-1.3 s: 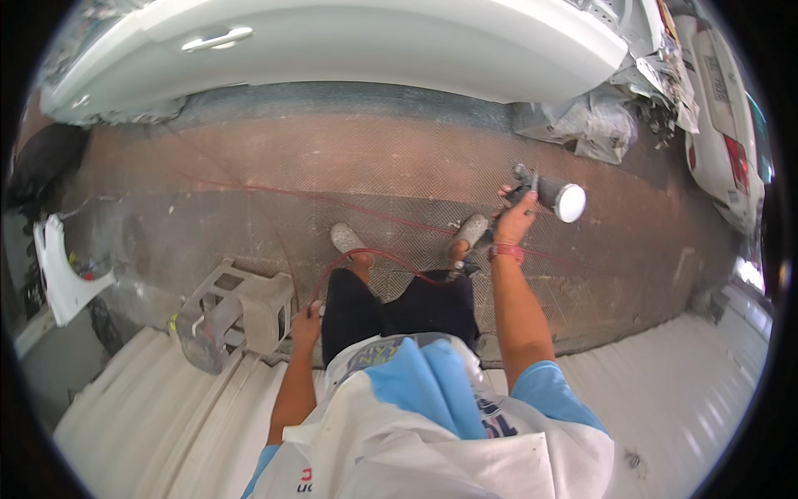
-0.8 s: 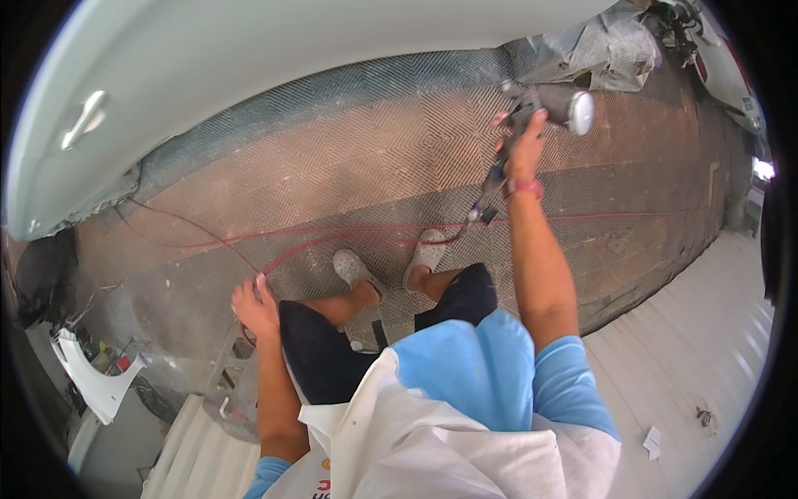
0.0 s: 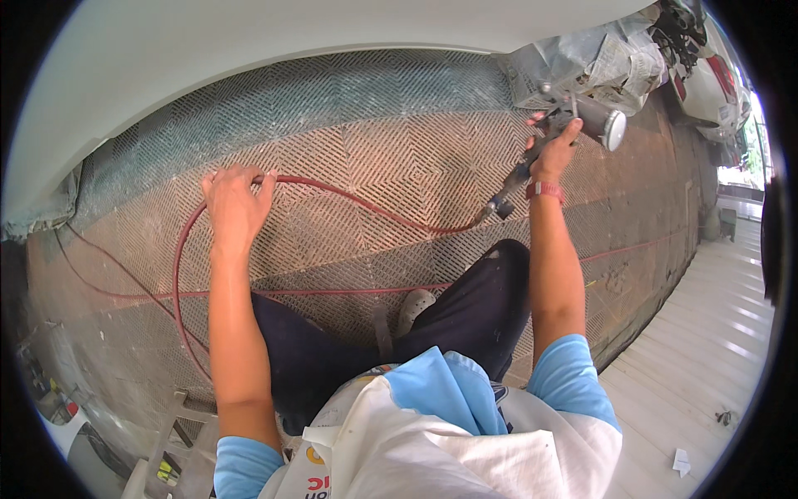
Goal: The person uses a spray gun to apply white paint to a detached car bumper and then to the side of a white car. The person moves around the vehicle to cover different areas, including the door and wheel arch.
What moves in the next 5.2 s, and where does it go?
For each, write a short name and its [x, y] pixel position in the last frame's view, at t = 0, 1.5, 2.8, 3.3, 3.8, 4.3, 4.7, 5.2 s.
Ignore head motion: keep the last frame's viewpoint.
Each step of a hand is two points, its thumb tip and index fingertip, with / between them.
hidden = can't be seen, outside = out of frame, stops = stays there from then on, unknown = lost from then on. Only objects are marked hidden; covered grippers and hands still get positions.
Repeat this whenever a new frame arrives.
spray gun with white-lidded cup: [564, 117] [353, 110] [360, 109] [547, 121] [361, 111] [147, 162] [214, 120] [505, 105]
red air hose: [312, 182] [144, 238] [230, 229] [254, 190] [166, 215] [111, 260] [151, 236] [245, 199]
left hand: [269, 173]/[256, 177] [130, 258]/[115, 261] [218, 232]/[204, 214] [240, 218]/[220, 196] [141, 227]/[130, 229] [118, 265]/[103, 272] [139, 242]/[131, 242] [214, 205]/[210, 201]
right hand: [580, 119]/[550, 107] [361, 114]/[342, 111] [338, 129]/[355, 109] [531, 109]/[533, 106] [350, 116]/[339, 126] [140, 180]/[145, 153] [209, 138]/[218, 150] [493, 109]/[481, 118]

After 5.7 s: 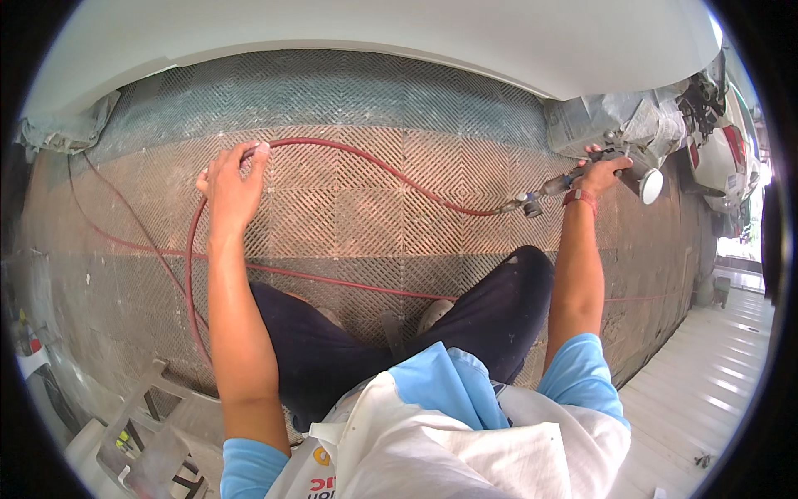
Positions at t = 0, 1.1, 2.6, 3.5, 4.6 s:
spray gun with white-lidded cup: [615, 156] [226, 32] [364, 22] [570, 72] outside
red air hose: [305, 141] [184, 169] [219, 154] [293, 153] [261, 147]
left hand: [265, 150]/[253, 150] [168, 181]/[156, 182] [187, 159]/[178, 163] [257, 148]/[251, 150] [224, 143]/[218, 150]
right hand: [625, 154]/[604, 145] [227, 33]/[230, 48] [374, 28]/[354, 40] [595, 83]/[549, 79] outside

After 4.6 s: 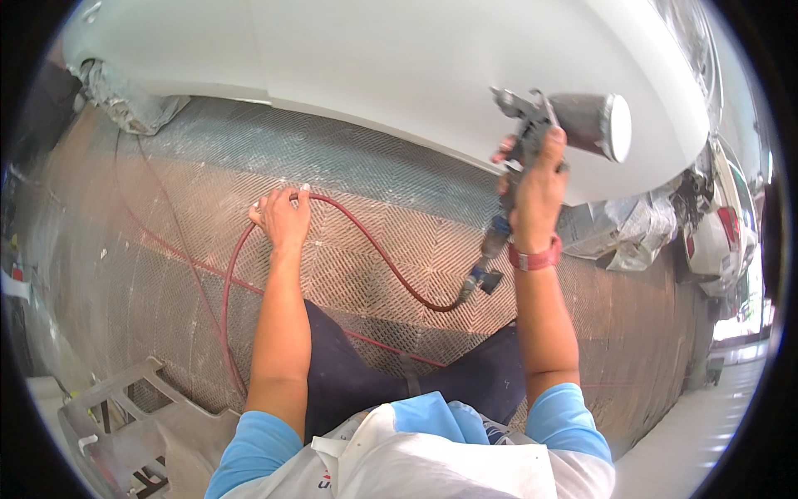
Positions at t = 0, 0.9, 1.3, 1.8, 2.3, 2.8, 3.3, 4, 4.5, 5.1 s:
spray gun with white-lidded cup: [535, 120] [585, 130] [668, 235] [681, 210] [435, 0] outside [642, 137] [709, 228] [643, 82] outside
red air hose: [334, 203] [347, 217] [426, 229] [401, 215] [309, 194] [269, 194] [359, 219] [431, 234] [295, 251] [204, 254]
left hand: [305, 190]/[294, 193] [320, 208]/[311, 210] [398, 219]/[388, 211] [371, 208]/[359, 203] [277, 199]/[264, 199] [249, 211]/[236, 211] [330, 215]/[320, 211] [398, 248]/[388, 227] [253, 272]/[245, 261] [170, 322]/[163, 313]
right hand: [558, 128]/[519, 128] [609, 140]/[568, 135] [680, 241]/[661, 233] [693, 215]/[673, 207] outside/[418, 15] outside [664, 146]/[626, 132] [716, 224]/[701, 219] [670, 87]/[624, 83] unknown

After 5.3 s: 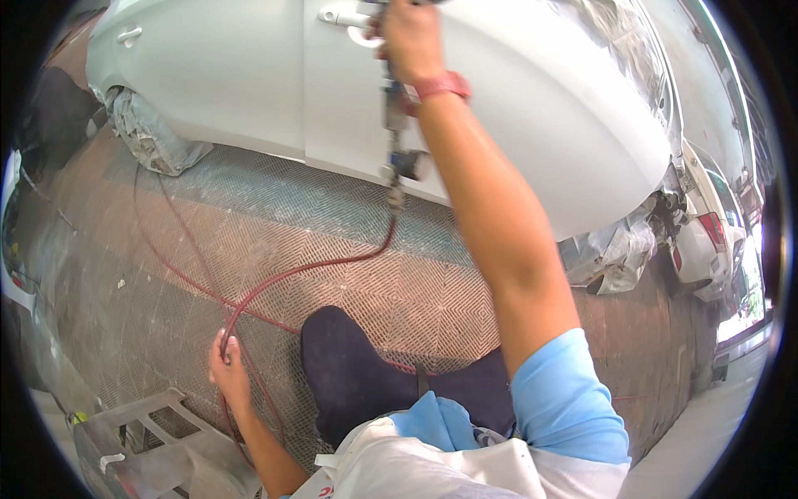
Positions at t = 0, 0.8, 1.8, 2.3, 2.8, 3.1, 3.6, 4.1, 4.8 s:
spray gun with white-lidded cup: [391, 62] [685, 211] [583, 41] outside [631, 42] [686, 129] [700, 198] [611, 263] [573, 227]
red air hose: [262, 287] [446, 305] [347, 295] [279, 304] [364, 303] [424, 299] [478, 306] [462, 299] [313, 261]
left hand: [232, 340]/[221, 332] [432, 331]/[419, 308] [317, 334]/[302, 316] [259, 363]/[242, 350] [333, 335]/[319, 315] [406, 330]/[394, 305] [482, 335]/[472, 315] [482, 312]/[475, 298] [286, 254]/[278, 252]
right hand: outside/[380, 11] [694, 210]/[677, 209] [604, 17]/[570, 31] outside [639, 25]/[621, 31] [696, 119]/[679, 123] [710, 193]/[695, 185] [622, 260]/[606, 257] [580, 220]/[564, 219]

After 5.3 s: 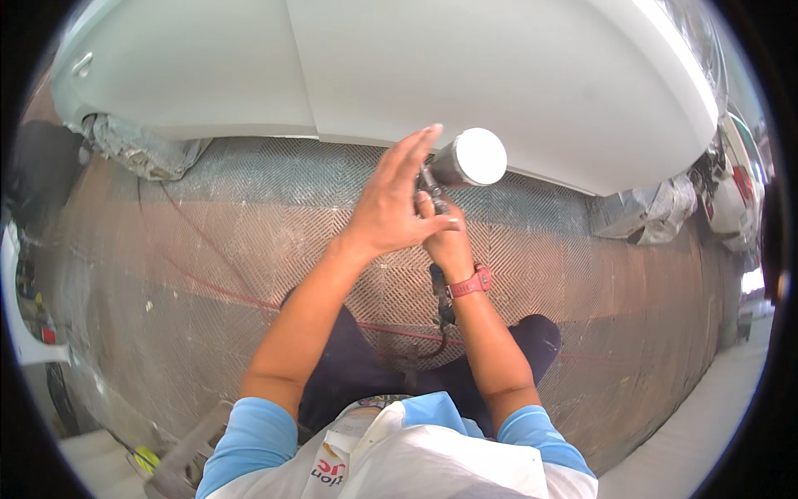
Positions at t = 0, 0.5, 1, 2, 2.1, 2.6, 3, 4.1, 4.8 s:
spray gun with white-lidded cup: [431, 177] [400, 152] [401, 75] [392, 57] [385, 53] [447, 53] [473, 92] outside outside
red air hose: [374, 328] [374, 328] [242, 272] [302, 207] [304, 210] [322, 221] [358, 255] [166, 267] [117, 204]
left hand: [452, 223]/[432, 137] [429, 170]/[397, 77] [338, 230]/[337, 234] [303, 235]/[289, 221] [303, 237]/[289, 224] [310, 243]/[303, 240] [330, 264]/[323, 258] [111, 298]/[113, 308] [82, 211]/[85, 226]
right hand: [422, 201]/[422, 182] [377, 207]/[379, 205] [401, 91]/[396, 66] [374, 67]/[390, 50] [366, 63]/[389, 42] [423, 63]/[458, 47] [479, 98]/[465, 84] outside outside

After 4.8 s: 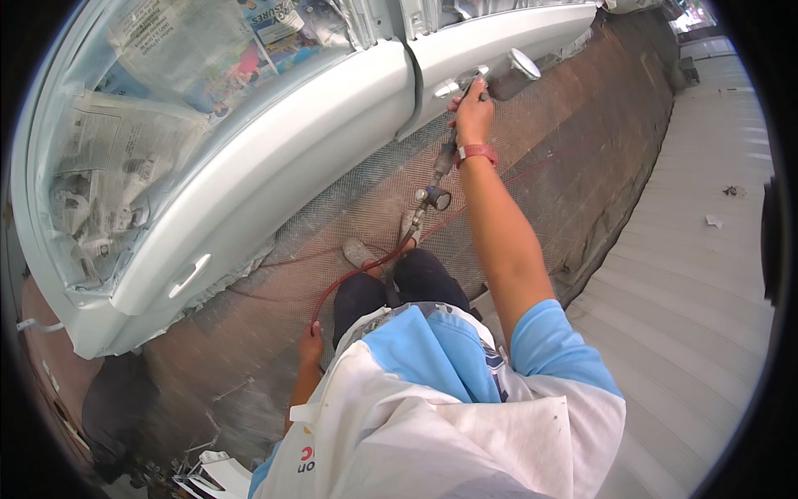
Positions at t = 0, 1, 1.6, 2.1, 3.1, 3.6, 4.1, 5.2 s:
spray gun with white-lidded cup: [481, 85] [525, 107] [506, 189] [551, 187] [539, 46] [525, 44] [521, 43] [541, 38]
red air hose: [334, 286] [335, 271] [399, 249] [532, 202] [621, 80] [613, 82] [612, 81] [603, 95]
left hand: [315, 321]/[317, 329] [315, 306]/[316, 311] [528, 213]/[523, 137] [573, 186]/[568, 139] [562, 82]/[560, 80] [550, 65]/[542, 59] [546, 63]/[538, 57] [575, 90]/[569, 90]
right hand: [479, 78]/[462, 88] [522, 100]/[510, 102] [499, 221]/[490, 191] [535, 212]/[524, 200] [549, 43]/[528, 49] [532, 40]/[520, 54] [527, 38]/[520, 54] [551, 33]/[539, 51]

